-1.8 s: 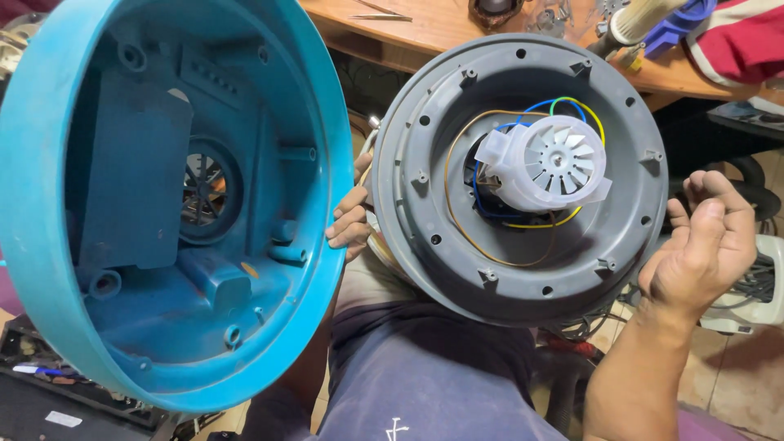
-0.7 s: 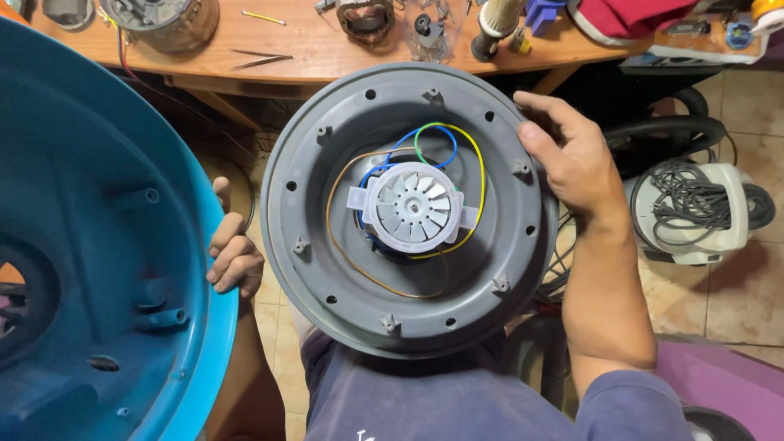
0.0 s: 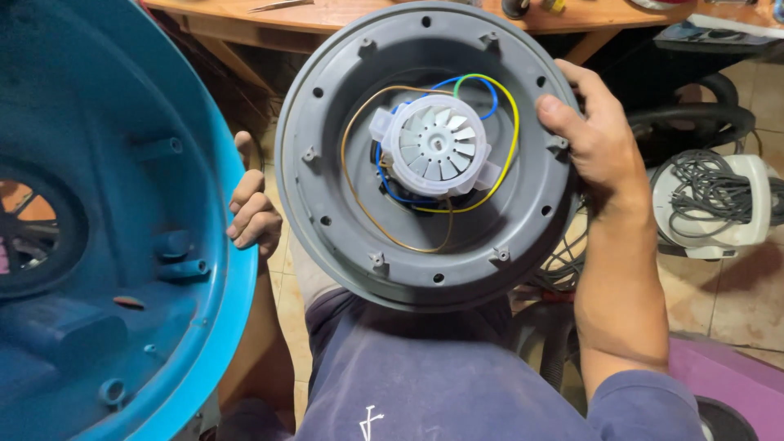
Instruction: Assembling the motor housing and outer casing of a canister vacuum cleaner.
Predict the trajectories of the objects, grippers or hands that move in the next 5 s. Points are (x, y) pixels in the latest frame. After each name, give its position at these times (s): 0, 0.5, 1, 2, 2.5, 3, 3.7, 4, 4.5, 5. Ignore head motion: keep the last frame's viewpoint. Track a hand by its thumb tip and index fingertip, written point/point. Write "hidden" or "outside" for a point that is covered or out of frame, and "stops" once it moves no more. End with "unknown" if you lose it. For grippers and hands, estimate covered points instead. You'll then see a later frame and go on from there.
blue plastic vacuum cover: (104, 227) (77, 253) (102, 216) (123, 198) (127, 204) (128, 209) (112, 214) (105, 220) (104, 221) (101, 211)
grey round motor housing with motor: (426, 157) (451, 149) (432, 158) (431, 161) (437, 157) (437, 157) (430, 154) (431, 157) (435, 163) (443, 161)
left hand: (218, 170)/(244, 135) (222, 176)/(263, 145) (241, 172)/(271, 147) (240, 173)/(275, 145) (243, 169)/(274, 135) (235, 175)/(270, 148) (225, 176)/(259, 145) (228, 182)/(263, 152) (204, 177)/(257, 148) (187, 172)/(242, 140)
right hand: (544, 105)/(547, 66) (592, 126)/(617, 107) (509, 104)/(523, 31) (504, 102)/(525, 27) (565, 124)/(624, 45) (512, 99)/(526, 28) (560, 43)/(537, 14) (498, 74)/(490, 44) (547, 144)/(598, 112) (516, 30)/(506, 3)

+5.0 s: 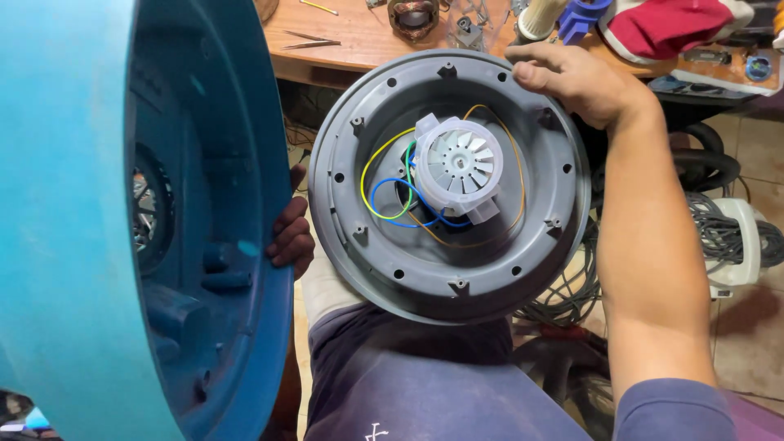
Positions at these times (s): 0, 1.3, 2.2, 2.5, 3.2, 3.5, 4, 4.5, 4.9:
blue plastic vacuum cover: (141, 214) (138, 212) (322, 165) (335, 159) (461, 146) (467, 134) (465, 119) (467, 132) (457, 155)
grey round motor housing with motor: (450, 186) (437, 179) (527, 183) (525, 182) (460, 248) (403, 307) stops
left hand: (219, 183)/(271, 157) (237, 208)/(267, 186) (253, 195)/(274, 175) (235, 143)/(260, 120) (257, 75)/(296, 68) (271, 91)/(325, 79) (282, 86)/(323, 83) (287, 109)/(307, 74) (307, 142)/(302, 96)
right hand: (519, 74)/(509, 51) (488, 114)/(486, 52) (551, 119)/(553, 95) (544, 130)/(533, 115) (683, 143)/(626, 87) (659, 140)/(633, 91) (643, 118)/(616, 76) (617, 146)/(616, 110) (613, 155)/(561, 122)

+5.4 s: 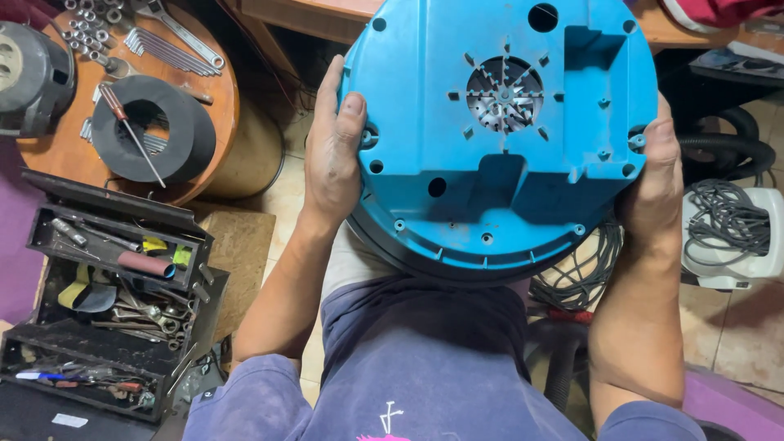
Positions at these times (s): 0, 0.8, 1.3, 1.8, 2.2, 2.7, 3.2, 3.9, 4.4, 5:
blue plastic vacuum cover: (502, 123) (502, 124) (501, 122) (503, 116) (513, 97) (513, 98) (516, 109) (504, 121) (522, 84) (495, 83)
left hand: (350, 102)/(339, 58) (355, 108)/(342, 60) (356, 108)/(352, 57) (352, 90)/(344, 49) (339, 29)/(363, 30) (352, 39)/(372, 32) (360, 65)/(354, 25) (356, 85)/(356, 39) (334, 40)/(339, 2) (368, 124)/(322, 80)
right hand: (674, 129)/(621, 89) (674, 135)/(621, 87) (641, 149)/(613, 81) (671, 131)/(620, 84) (724, 76)/(652, 64) (696, 103)/(630, 89) (685, 128)/(632, 83) (670, 157)/(621, 103) (736, 103)/(692, 66) (676, 11)/(631, 24)

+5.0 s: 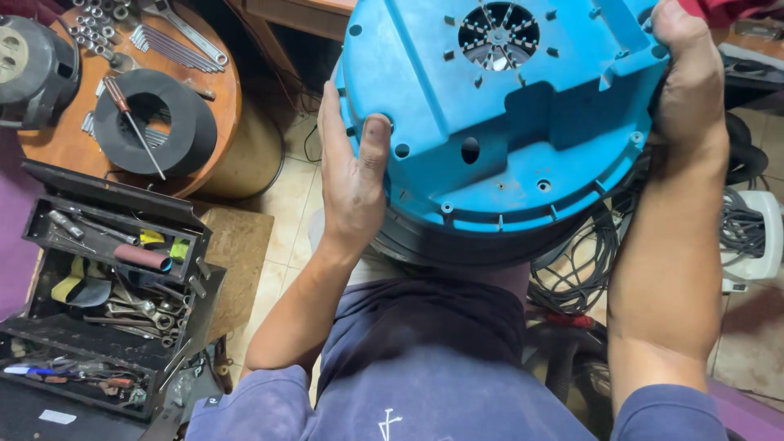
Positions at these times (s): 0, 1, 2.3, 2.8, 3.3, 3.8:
blue plastic vacuum cover: (500, 86) (515, 91) (498, 113) (487, 117) (492, 113) (493, 105)
left hand: (376, 123)/(330, 81) (365, 15)/(375, 0) (370, 93)/(345, 35) (358, 105)/(337, 49) (363, 101)/(343, 48) (365, 91)/(346, 43)
right hand: (676, 19)/(632, 32) (653, 172)/(651, 130) (648, 141)/(621, 88) (620, 155)/(615, 88) (615, 145)/(598, 93) (619, 141)/(603, 91)

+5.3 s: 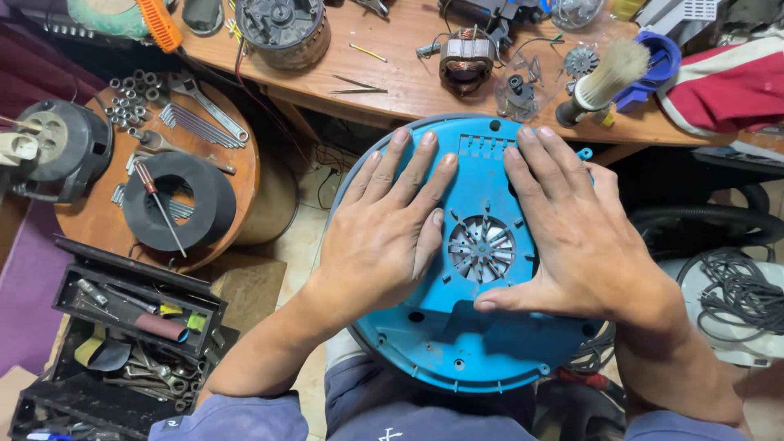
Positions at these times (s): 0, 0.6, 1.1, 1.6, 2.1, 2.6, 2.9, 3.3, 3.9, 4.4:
blue plastic vacuum cover: (478, 251) (481, 265) (482, 269) (483, 274) (470, 288) (466, 291) (479, 280) (481, 266) stops
small metal screw: hidden hidden hidden hidden hidden hidden (521, 416) (483, 398) (448, 381) hidden
left hand: (437, 222)/(449, 157) (456, 226)/(451, 161) unknown
right hand: (479, 307)/(514, 151) (492, 307)/(516, 180) (513, 415)/(587, 330) (590, 356)/(646, 251) (511, 277)/(522, 255) (575, 274)/(581, 257) (556, 384)/(558, 378) (481, 381)/(467, 370) (494, 386)/(465, 369) (492, 377)/(486, 369)

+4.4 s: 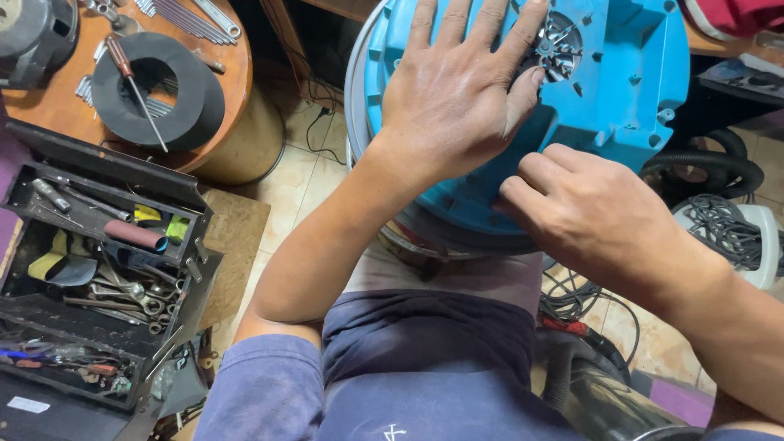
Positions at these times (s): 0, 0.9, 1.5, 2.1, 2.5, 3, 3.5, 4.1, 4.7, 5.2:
blue plastic vacuum cover: (533, 86) (533, 85) (535, 77) (529, 79) (522, 85) (531, 82) (539, 69) (543, 65) (539, 63) (534, 76)
small metal screw: hidden hidden (504, 181) (504, 181) (504, 181) hidden hidden hidden (539, 119) (531, 139)
left hand: (535, 78)/outside (535, 79)/outside (393, 25)/outside (436, 74)/outside (467, 170)/(412, 67) (460, 188)/(501, 149) (449, 185)/(524, 110) (464, 193)/(508, 138) (475, 163)/(487, 125) (479, 162)/(494, 132)
right hand: (530, 212)/(527, 200) (535, 216)/(510, 195) (721, 123)/(725, 50) (513, 234)/(525, 166) (511, 220)/(504, 173) (530, 215)/(518, 154) (560, 200)/(543, 107) (555, 204)/(545, 117) (559, 201)/(551, 116) (536, 197)/(544, 127)

